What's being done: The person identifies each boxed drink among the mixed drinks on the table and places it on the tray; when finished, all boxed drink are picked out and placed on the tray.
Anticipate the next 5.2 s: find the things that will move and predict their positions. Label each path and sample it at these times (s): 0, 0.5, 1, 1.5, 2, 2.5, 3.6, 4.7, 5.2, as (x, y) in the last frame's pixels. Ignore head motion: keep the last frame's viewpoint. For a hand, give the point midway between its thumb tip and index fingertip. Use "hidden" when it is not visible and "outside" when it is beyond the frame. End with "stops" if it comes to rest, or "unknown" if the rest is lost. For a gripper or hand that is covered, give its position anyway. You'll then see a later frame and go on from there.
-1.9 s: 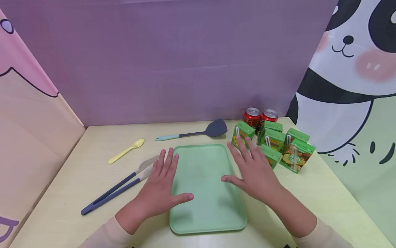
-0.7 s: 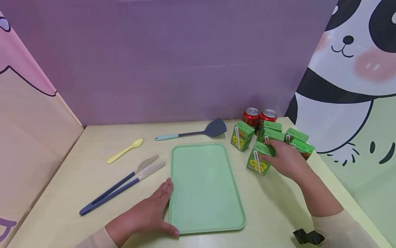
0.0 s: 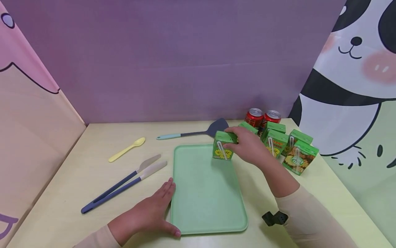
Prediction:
green drink carton with yellow flowers: (223, 146) (194, 146) (187, 147) stops
green drink carton with yellow flowers: (249, 129) (249, 129) (249, 129) (249, 129) (249, 129) (243, 138) (219, 143) (219, 147) (219, 147)
right hand: (231, 138) (201, 138) (193, 140) (208, 130) (244, 121) (251, 128) (226, 134) (234, 131) (277, 123)

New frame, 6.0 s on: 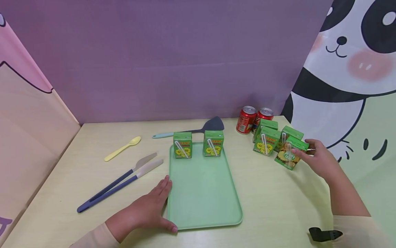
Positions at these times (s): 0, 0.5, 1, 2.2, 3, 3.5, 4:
green drink carton with orange-brown picture: (291, 153) (291, 153) (285, 150) (229, 153) (189, 160) (183, 163) (183, 163)
right hand: (303, 144) (301, 146) (295, 141) (239, 145) (199, 152) (194, 153) (203, 143)

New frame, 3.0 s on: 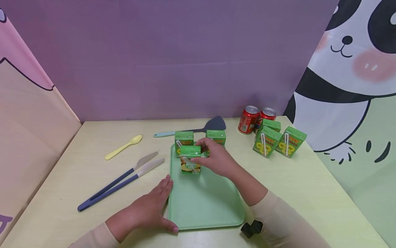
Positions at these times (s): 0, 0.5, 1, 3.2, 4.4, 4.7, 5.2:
green drink carton with yellow flowers: (267, 142) (267, 142) (267, 142) (263, 141) (219, 159) stops
right hand: (201, 151) (195, 153) (204, 143) (269, 134) (226, 152) (224, 153) (223, 154)

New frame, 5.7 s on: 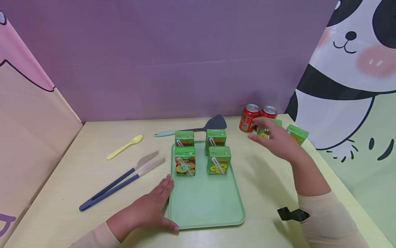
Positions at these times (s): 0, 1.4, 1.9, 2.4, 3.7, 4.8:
green drink carton with yellow flowers: (297, 135) (289, 143) (273, 148) (250, 160) (188, 188) (186, 188)
right hand: (256, 129) (296, 134) (278, 139) (256, 151) (193, 180) (210, 155)

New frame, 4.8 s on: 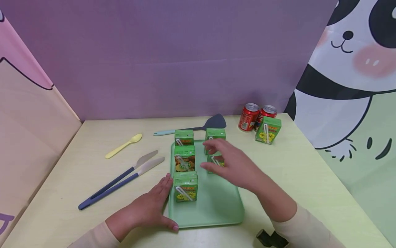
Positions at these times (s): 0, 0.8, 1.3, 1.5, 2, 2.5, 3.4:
right hand: (210, 153) (283, 110) (280, 120) (277, 122) (278, 125) (275, 126) unknown

